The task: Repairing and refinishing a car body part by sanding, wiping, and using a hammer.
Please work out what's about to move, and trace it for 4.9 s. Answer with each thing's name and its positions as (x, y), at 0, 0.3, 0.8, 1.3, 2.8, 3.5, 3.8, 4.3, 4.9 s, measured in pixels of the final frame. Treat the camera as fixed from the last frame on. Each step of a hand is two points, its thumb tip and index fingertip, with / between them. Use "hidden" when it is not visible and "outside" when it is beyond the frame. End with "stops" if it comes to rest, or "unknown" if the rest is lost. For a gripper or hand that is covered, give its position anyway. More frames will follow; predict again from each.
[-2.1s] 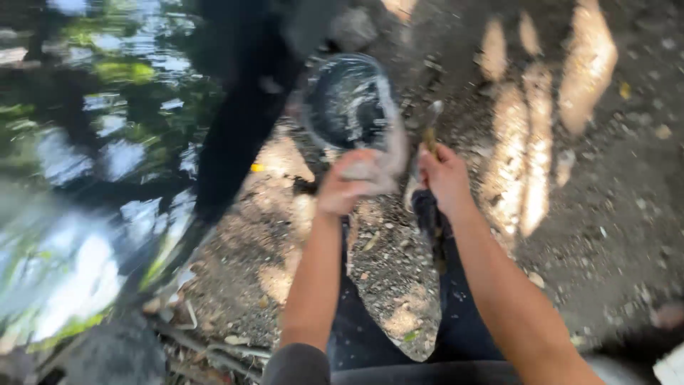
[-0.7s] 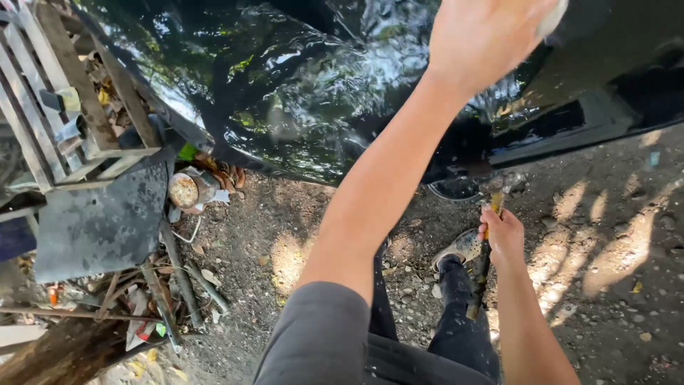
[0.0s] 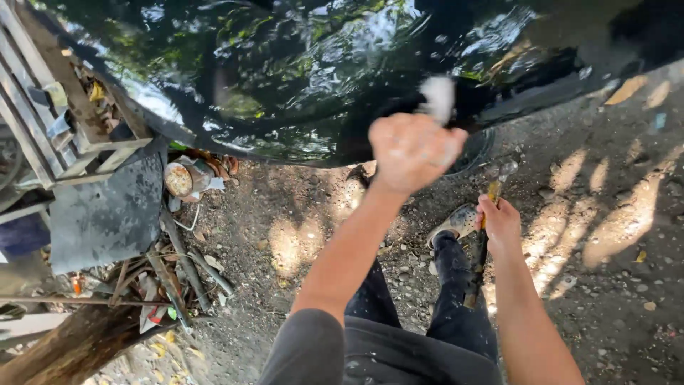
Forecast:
ball-peen hammer with yellow handle: (488, 210) (514, 219) (511, 217) (495, 213) (170, 64) outside outside outside outside
light gray cloth rag: (436, 99) (506, 149) (425, 144) (476, 180) hidden hidden hidden hidden hidden
left hand: (452, 130)/(437, 142) (503, 164)/(489, 156) (441, 155)/(439, 144) (470, 182)/(482, 175) unknown
right hand: (483, 195)/(482, 205) (510, 207)/(507, 215) (507, 208)/(502, 208) (495, 202)/(492, 204) (165, 84)/(177, 27) outside outside outside outside

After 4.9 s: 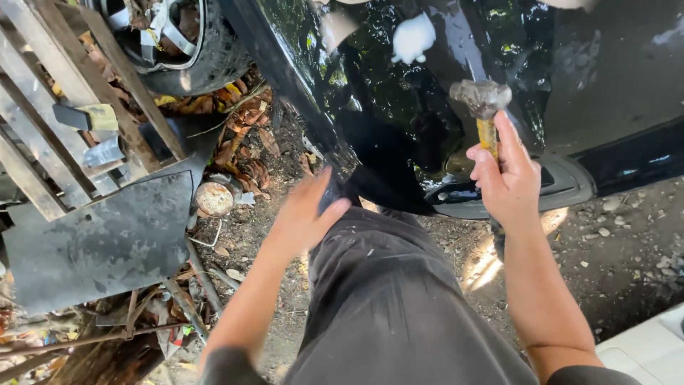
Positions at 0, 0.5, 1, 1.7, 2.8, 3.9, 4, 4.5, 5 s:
ball-peen hammer with yellow handle: (487, 139) (492, 131) (489, 112) (460, 93) (454, 93) (462, 101) (454, 97) (492, 94) (482, 101)
left hand: (344, 205)/(327, 177) (442, 87)/(403, 20) (445, 111)/(415, 45) (439, 105)/(405, 39) (440, 104)/(405, 36) (439, 105)/(402, 38) (440, 106)/(402, 39) (442, 112)/(421, 53) (441, 108)/(417, 50)
right hand: (481, 153)/(501, 113) (483, 143)/(506, 103) (483, 124)/(499, 84) (459, 107)/(465, 68) (457, 106)/(468, 68) (458, 112)/(468, 75) (453, 112)/(461, 75) (488, 108)/(511, 65) (477, 112)/(497, 70)

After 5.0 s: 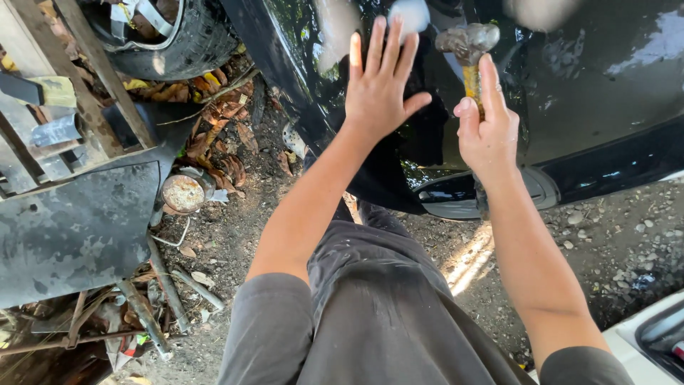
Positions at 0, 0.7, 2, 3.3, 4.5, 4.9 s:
ball-peen hammer with yellow handle: (472, 86) (447, 75) (453, 79) (445, 77) (502, 111) (498, 114)
left hand: (429, 94)/(408, 29) (424, 120)/(410, 59) (423, 120)/(409, 60) (421, 123)/(407, 62) (438, 115)/(414, 52) (431, 49)/outside
right hand: (467, 97)/(489, 53) (445, 90)/(461, 48) (452, 94)/(468, 51) (444, 96)/(458, 52) (493, 121)/(528, 83) (490, 126)/(525, 86)

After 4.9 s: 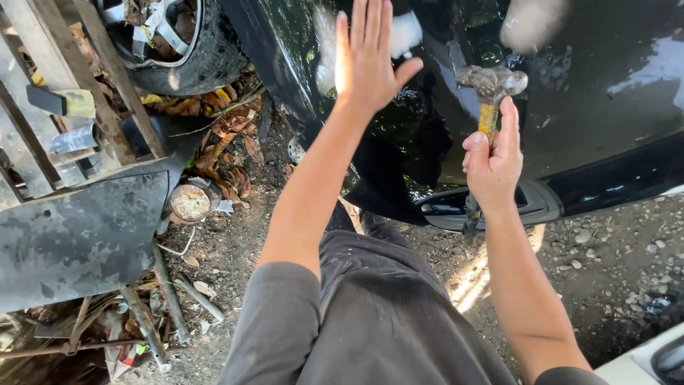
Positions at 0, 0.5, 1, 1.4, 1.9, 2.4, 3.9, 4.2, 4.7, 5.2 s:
ball-peen hammer with yellow handle: (486, 124) (477, 120) (460, 99) (445, 94) (434, 87) (433, 96) (474, 229) (446, 240) (504, 267) (545, 291)
light gray cloth rag: hidden hidden hidden hidden hidden hidden outside outside (440, 118) (432, 137)
left hand: (422, 64)/(384, 2) (431, 105)/(399, 43) (425, 137)/(407, 84) (424, 138)/(407, 87) (423, 136)/(405, 86) (422, 136)/(405, 88) outside outside (439, 127)/(438, 114) (413, 144)/(402, 149)
right hand: (479, 136)/(511, 98) (470, 133)/(499, 95) (454, 108)/(476, 69) (441, 107)/(457, 67) (434, 107)/(443, 66) (438, 112)/(451, 75) (463, 233)/(494, 213) (438, 245)/(468, 228) (497, 273)/(526, 252) (537, 296)/(564, 275)

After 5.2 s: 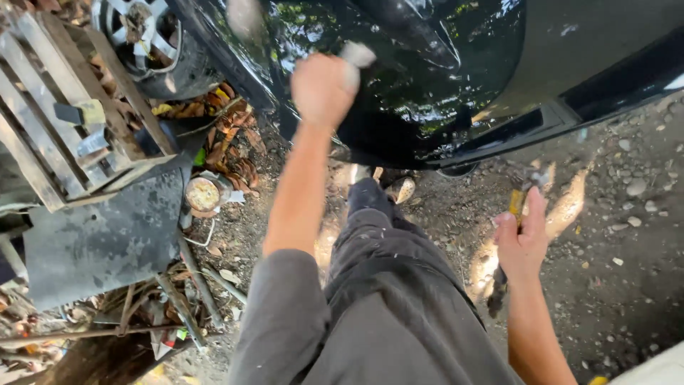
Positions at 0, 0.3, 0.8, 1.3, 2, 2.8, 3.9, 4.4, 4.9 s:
ball-peen hammer with yellow handle: (515, 210) (519, 224) (584, 214) (580, 219) (443, 255) (333, 216) (96, 165) (113, 164) (113, 164)
light gray cloth rag: (355, 60) (272, 19) (486, 119) (369, 234) (348, 338) (300, 323) (184, 275) (189, 241) (277, 301)
left hand: (339, 72)/(331, 80) (288, 26)/(271, 24) (477, 139)/(481, 125) (376, 237)/(363, 235) (350, 334)/(349, 338) (300, 319)/(298, 320) (195, 278)/(189, 281) (184, 251)/(178, 244) (311, 307)/(256, 288)
right hand: (506, 215)/(535, 188) (514, 227)/(541, 204) (583, 230)/(607, 202) (581, 235)/(595, 206) (446, 283)/(436, 254) (331, 239)/(319, 220) (98, 170)/(86, 168) (223, 233)/(193, 219) (289, 301)/(268, 288)

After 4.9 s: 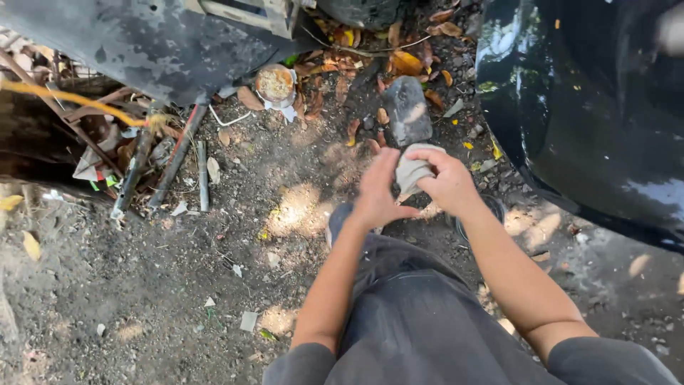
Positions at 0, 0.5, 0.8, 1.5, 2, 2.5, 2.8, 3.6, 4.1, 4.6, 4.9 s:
light gray cloth rag: (415, 168) (450, 264) (481, 322) hidden hidden hidden hidden (617, 263) (626, 224) (634, 220) outside
left hand: (411, 204)/(387, 149) (446, 266)/(441, 253) (463, 369)/(478, 322) (585, 381)/(592, 376) (603, 335)/(606, 327) (629, 277)/(636, 266) (619, 259)/(628, 257) (609, 254)/(620, 253) (627, 242)/(611, 213) (650, 206)/(647, 202) outside
right hand: (421, 177)/(413, 153) (460, 276)/(447, 258) (490, 337)/(499, 314) outside (624, 332)/(640, 311) (639, 292)/(661, 267) (624, 269)/(650, 256) (606, 256)/(616, 250) (635, 243)/(634, 229) (626, 230)/(620, 231) (669, 229)/(667, 217)

